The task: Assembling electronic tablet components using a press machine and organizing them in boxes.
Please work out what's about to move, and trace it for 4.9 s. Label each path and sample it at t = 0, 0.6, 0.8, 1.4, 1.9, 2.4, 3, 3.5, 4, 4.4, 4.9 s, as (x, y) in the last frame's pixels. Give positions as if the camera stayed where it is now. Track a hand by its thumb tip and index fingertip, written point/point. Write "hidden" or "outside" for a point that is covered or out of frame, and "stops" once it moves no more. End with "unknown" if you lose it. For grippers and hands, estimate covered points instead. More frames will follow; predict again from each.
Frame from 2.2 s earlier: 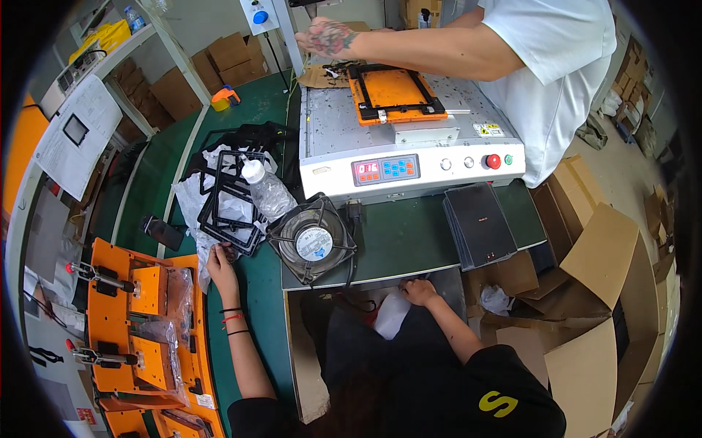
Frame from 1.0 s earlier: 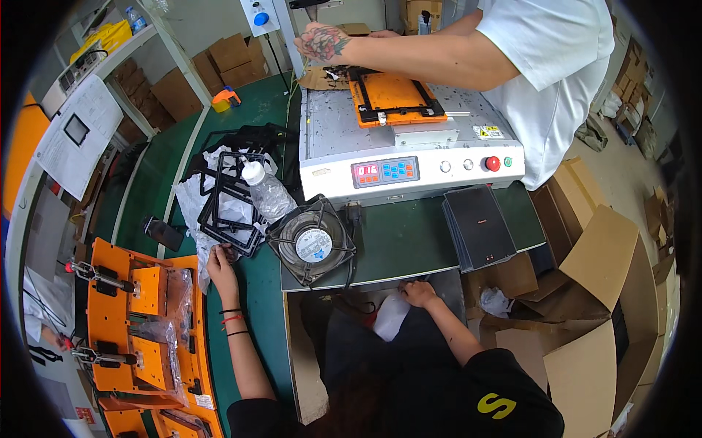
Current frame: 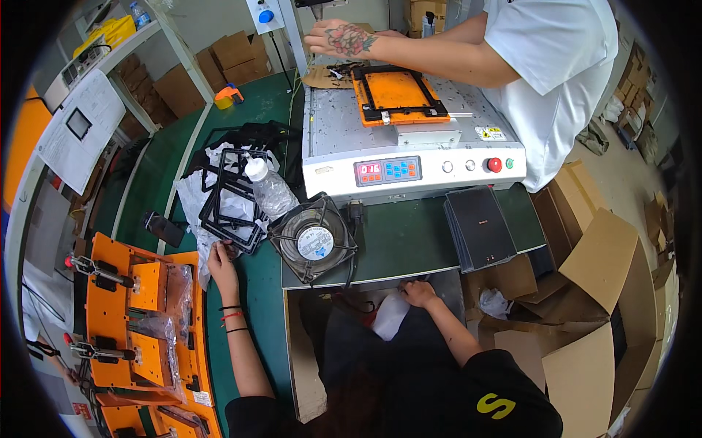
left hand: (218, 242)/(229, 245) (217, 242)/(229, 244) (218, 241)/(229, 244) (214, 241)/(225, 244) (217, 242)/(228, 244) (216, 242)/(228, 244) (217, 242)/(228, 244) (218, 242)/(229, 244) (220, 247)/(206, 243) (215, 254)/(194, 260) (202, 268)/(184, 275)
right hand: (401, 293)/(401, 288) (400, 292)/(401, 288) (400, 290)/(400, 285) (401, 287)/(401, 281) (402, 289)/(402, 283) (402, 290)/(402, 284) (402, 290)/(401, 285) (402, 289)/(401, 283) (405, 286)/(403, 281) (406, 275)/(402, 272) (412, 274)/(405, 273)

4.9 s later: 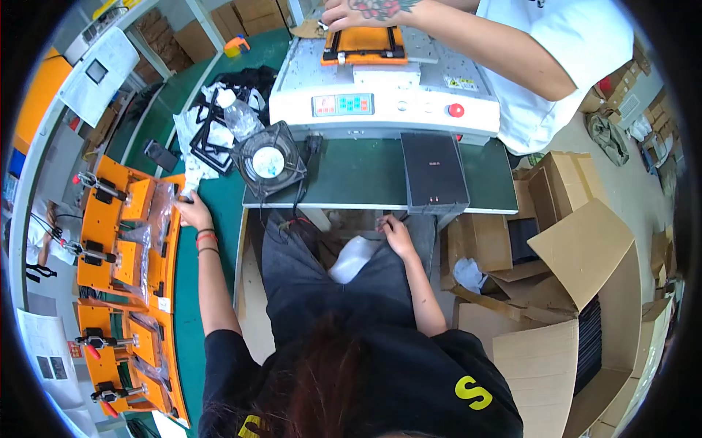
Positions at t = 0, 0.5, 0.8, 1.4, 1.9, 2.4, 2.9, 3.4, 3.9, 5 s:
left hand: (189, 191)/(174, 197) (202, 180)/(197, 184) (195, 186)/(192, 190) (199, 186)/(197, 191) (197, 188)/(195, 191) (198, 189)/(195, 192) (197, 191)/(194, 192) stops
right hand: (383, 222)/(377, 220) (388, 226)/(385, 223) (382, 231)/(380, 226) (383, 234)/(381, 230) (385, 231)/(382, 226) (381, 235)/(379, 230) (453, 193)/(451, 186) (441, 200)/(440, 193) (376, 215)/(371, 202) (427, 204)/(451, 169)

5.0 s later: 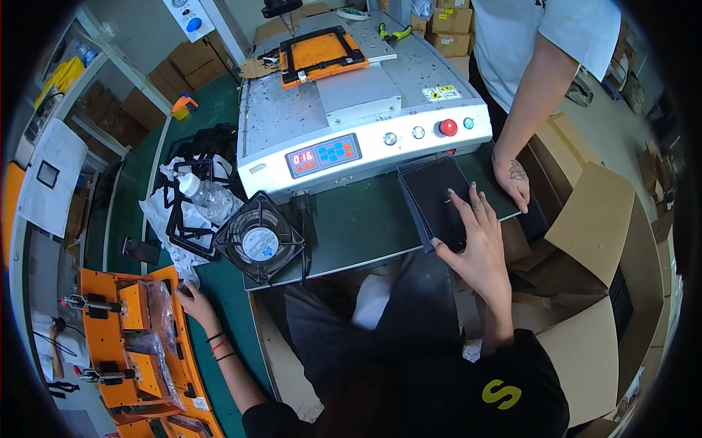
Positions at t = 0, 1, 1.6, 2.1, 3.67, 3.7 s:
black tablet back panel: (441, 200) (497, 184) (419, 243) (460, 201) (446, 204) (446, 204)
left hand: (187, 281)/(183, 281) (185, 280)/(179, 279) (188, 281)/(181, 282) (184, 279)/(180, 279) (205, 279)/(193, 265) (209, 281)/(196, 265)
right hand: (442, 240)/(458, 195) (555, 204)/(488, 174) (485, 264)/(397, 237) (448, 260)/(471, 199) unknown

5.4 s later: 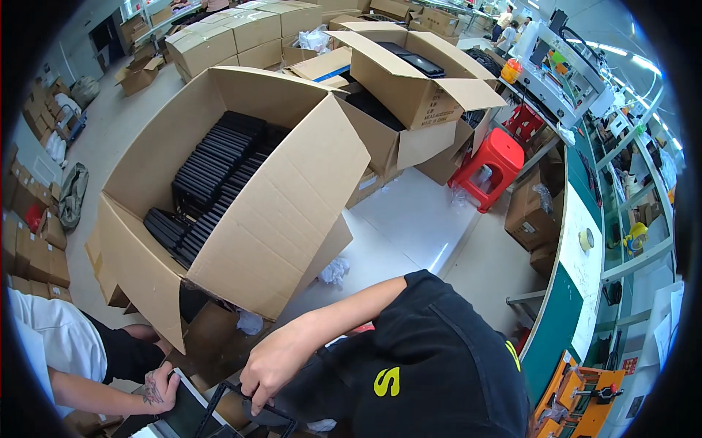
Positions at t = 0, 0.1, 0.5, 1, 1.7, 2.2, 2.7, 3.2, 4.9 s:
black plastic tablet frame: (244, 423) (249, 428) (231, 421) outside outside outside outside outside outside
right hand: (276, 407)/(258, 412) (278, 413)/(261, 418) (271, 419)/(257, 422) outside outside outside outside outside (233, 418)/(222, 417)

